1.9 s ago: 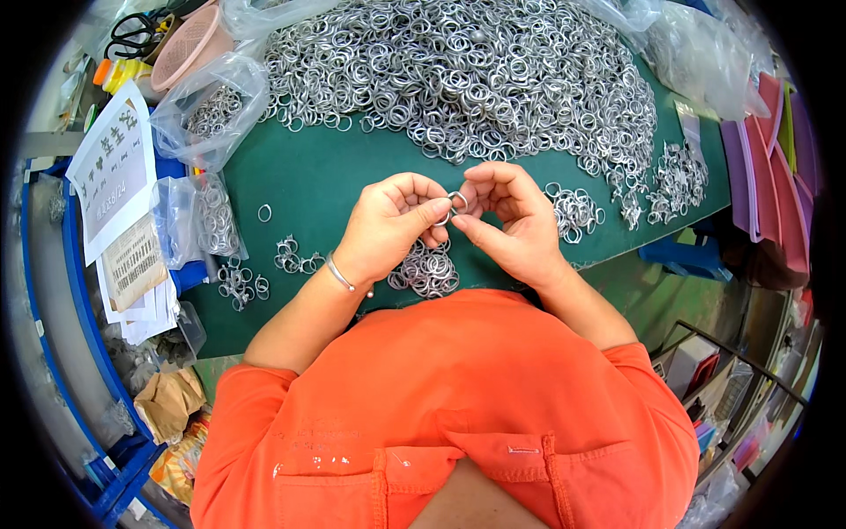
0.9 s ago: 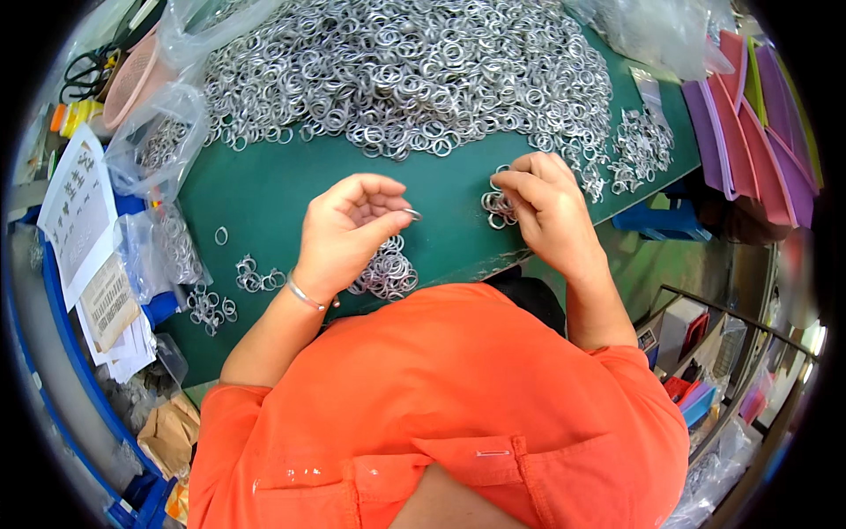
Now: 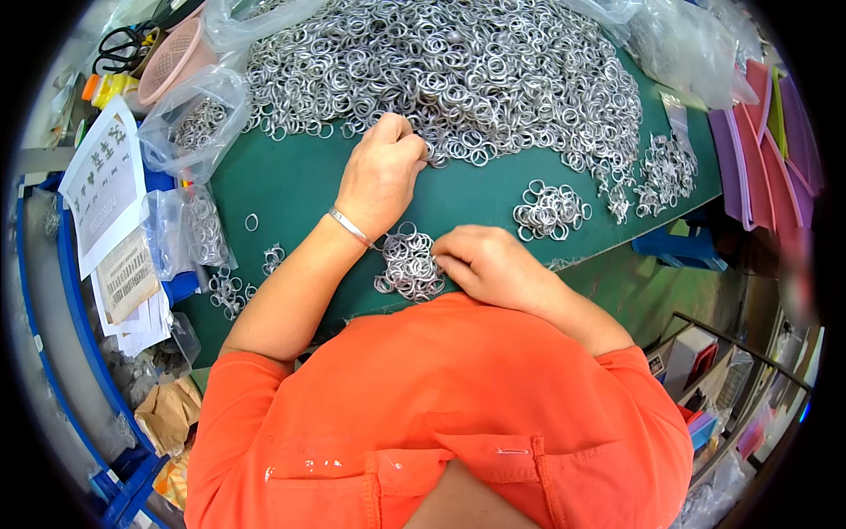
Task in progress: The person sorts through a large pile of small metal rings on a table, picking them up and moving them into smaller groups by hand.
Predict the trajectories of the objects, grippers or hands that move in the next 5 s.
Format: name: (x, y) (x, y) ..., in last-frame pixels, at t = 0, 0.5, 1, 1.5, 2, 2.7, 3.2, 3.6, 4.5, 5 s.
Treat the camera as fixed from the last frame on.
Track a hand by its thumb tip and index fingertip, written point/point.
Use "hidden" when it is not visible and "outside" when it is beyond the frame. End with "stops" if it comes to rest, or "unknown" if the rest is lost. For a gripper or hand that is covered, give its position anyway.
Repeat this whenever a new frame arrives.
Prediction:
small silver metal ring: hidden (432, 157) (448, 179) (430, 175) (427, 176) (424, 172) (419, 188) (421, 194) (421, 195) (561, 200)
small silver metal ring: hidden (386, 168) (384, 172) (392, 182) (382, 190) (391, 179) (409, 193) (413, 198) (410, 198) hidden
left hand: (416, 161)/(419, 151) (376, 166)/(375, 159) (394, 184)/(387, 162) (394, 193)/(390, 177) (390, 194)/(384, 181) (396, 191)/(386, 175) (417, 203)/(403, 170) (418, 207)/(412, 181) (416, 211)/(394, 161) (385, 187)/(368, 153)
right hand: (442, 256)/(440, 250) (444, 170)/(438, 155) (450, 181)/(454, 172) (431, 179)/(438, 172) (425, 180)/(422, 170) (425, 172)/(417, 161) (418, 186)/(406, 181) (417, 191)/(406, 187) (421, 190)/(410, 182) (568, 192)/(562, 184)

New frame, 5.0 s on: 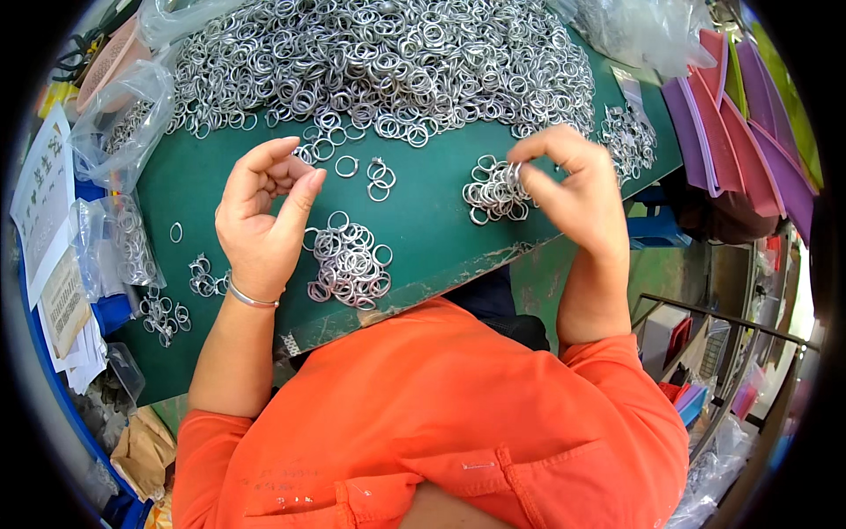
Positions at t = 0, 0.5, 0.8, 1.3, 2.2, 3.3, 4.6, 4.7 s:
small silver metal ring: (377, 169) (377, 169) (375, 167) (359, 184) hidden hidden hidden hidden
small silver metal ring: (346, 167) (346, 167) (346, 167) (346, 167) (346, 167) (330, 174) (368, 193) (374, 194)
small silver metal ring: hidden hidden hidden hidden hidden (298, 161) (349, 187) (349, 188)
left hand: (312, 175)/(291, 137) (305, 164)/(292, 141) (310, 166)/(302, 149) (364, 202)/(342, 163) (283, 168)/(274, 154) (295, 152)/(289, 144) (337, 189)/(339, 177) (336, 189)/(338, 177)
right hand: (524, 162)/(516, 153) (461, 169)/(456, 161) (379, 168)/(379, 155) (366, 191)/(361, 170) (375, 174)/(371, 163) (331, 173)/(329, 161) (362, 188)/(354, 176) (366, 191)/(358, 180)

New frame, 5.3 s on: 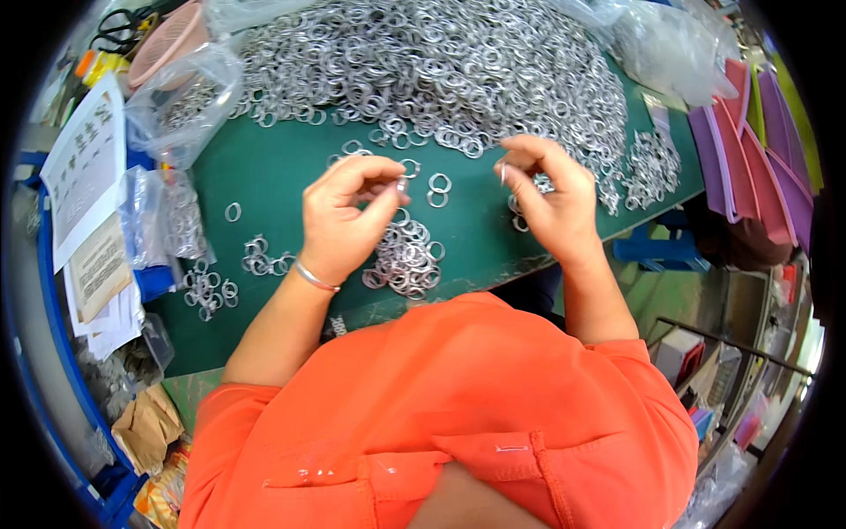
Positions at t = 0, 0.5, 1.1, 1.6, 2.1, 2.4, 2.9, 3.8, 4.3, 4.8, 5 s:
small silver metal ring: (400, 185) (418, 201) hidden hidden hidden hidden hidden hidden hidden hidden hidden
small silver metal ring: (438, 198) (438, 198) (438, 198) (438, 198) (433, 199) (437, 193) (426, 186) hidden hidden hidden hidden
small silver metal ring: (408, 168) (408, 168) (408, 168) (408, 168) (408, 168) (408, 168) (408, 168) (408, 168) (407, 177) (501, 177) hidden
small silver metal ring: hidden hidden hidden hidden hidden hidden hidden hidden (354, 176) (362, 166) (391, 177)
left hand: (395, 187)/(400, 177) (407, 198)/(411, 191) (390, 178)/(390, 169) (415, 192)/(407, 174) (397, 180)/(396, 170) (401, 182)/(395, 173) (415, 195)/(410, 184) (372, 158)/(366, 158) (363, 173)/(360, 160) (360, 165)/(358, 153) (382, 174)/(383, 161)
right hand: (506, 172)/(503, 159) (483, 216)/(485, 199) (515, 195)/(509, 189) (443, 189)/(443, 180) (437, 204)/(436, 186) (439, 194)/(436, 185) (429, 187)/(424, 172) (424, 223)/(416, 216) (412, 178)/(410, 162) (503, 174)/(497, 167) (519, 205)/(506, 201)

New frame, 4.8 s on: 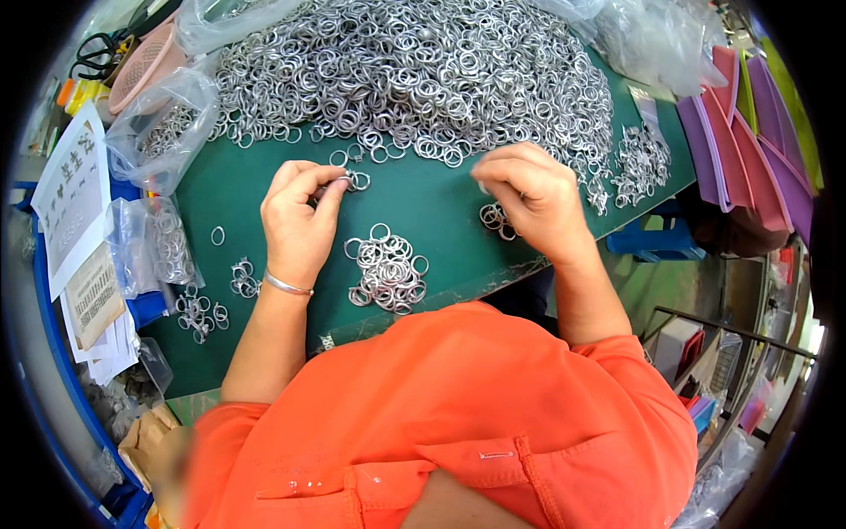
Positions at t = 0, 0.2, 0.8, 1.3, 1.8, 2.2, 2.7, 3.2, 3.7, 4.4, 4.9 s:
small silver metal ring: (342, 181) (372, 191) hidden hidden hidden hidden hidden hidden hidden hidden hidden
small silver metal ring: hidden hidden (413, 203) (460, 221) hidden hidden hidden hidden hidden hidden hidden
left hand: (340, 181)/(338, 169) (362, 190)/(362, 176) (360, 195)/(361, 169) (358, 198)/(347, 193) (367, 209)/(360, 183) (355, 205)/(351, 178) (340, 196)/(334, 186) (338, 197)/(329, 193) (343, 199)/(337, 179) (366, 194)/(359, 184) (374, 198)/(372, 186)
right hand: (484, 182)/(478, 177) (504, 212)/(489, 209) (415, 195)/(401, 172) (472, 210)/(464, 197) (430, 215)/(428, 193) (378, 191)/(376, 179) (370, 201)/(364, 187) (366, 204)/(361, 188) (364, 196)/(362, 185) (394, 175)/(397, 168) (386, 186)/(379, 165)

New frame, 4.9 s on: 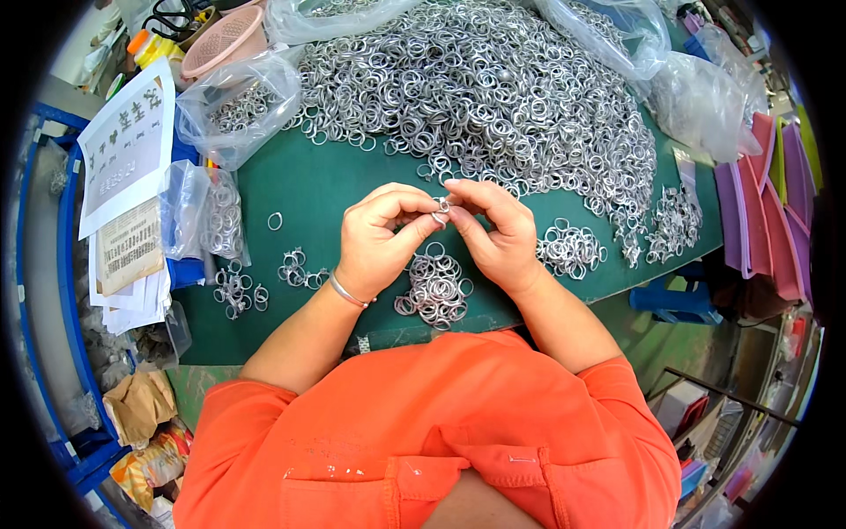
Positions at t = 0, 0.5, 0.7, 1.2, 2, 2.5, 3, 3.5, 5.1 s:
small silver metal ring: (440, 212) (394, 163) (241, 101) hidden hidden hidden hidden hidden hidden
small silver metal ring: hidden (436, 206) (436, 206) (436, 206) (450, 191) hidden hidden hidden hidden
small silver metal ring: hidden hidden hidden hidden hidden hidden (436, 204) (459, 230) hidden
left hand: (434, 218)/(435, 207) (374, 166)/(373, 156) (245, 107)/(247, 102) (229, 101)/(228, 97) (437, 207)/(435, 178) (405, 180)/(406, 171) (386, 189)/(386, 176) (408, 218)/(405, 209) (412, 218)/(407, 212)
right hand: (448, 209)/(446, 189) (462, 200)/(462, 165) (469, 193)/(468, 163) (467, 193)/(461, 178) (456, 198)/(451, 186) (548, 252)/(547, 247) (453, 216)/(460, 210) (460, 230)/(460, 214) (491, 223)/(500, 211)

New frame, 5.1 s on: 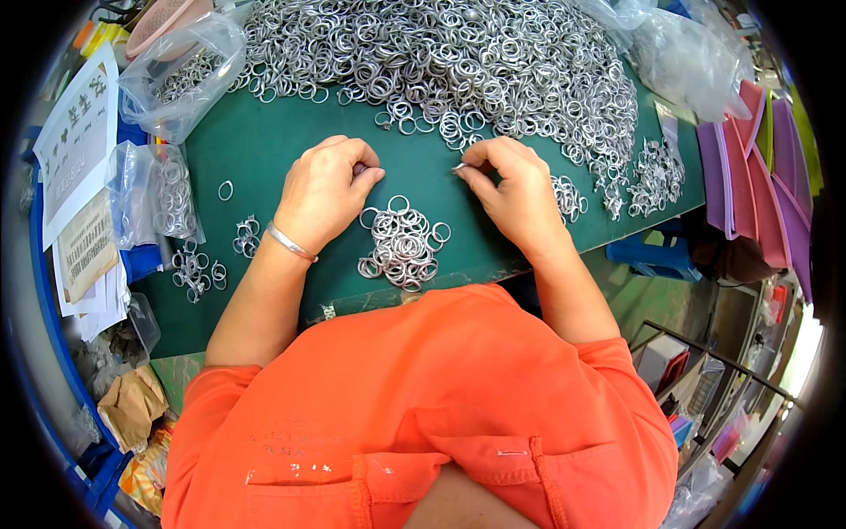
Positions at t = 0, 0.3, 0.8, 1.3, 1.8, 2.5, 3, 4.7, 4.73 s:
small silver metal ring: hidden hidden hidden (466, 154) (528, 179) hidden hidden hidden hidden
right hand: (460, 172)/(470, 158) (461, 184)/(470, 169) (469, 155)/(471, 144) (475, 163)/(474, 155) (537, 177)/(532, 165) (458, 168)/(463, 164) (536, 192)/(525, 184) (544, 175)/(545, 165) (544, 179)/(543, 169)

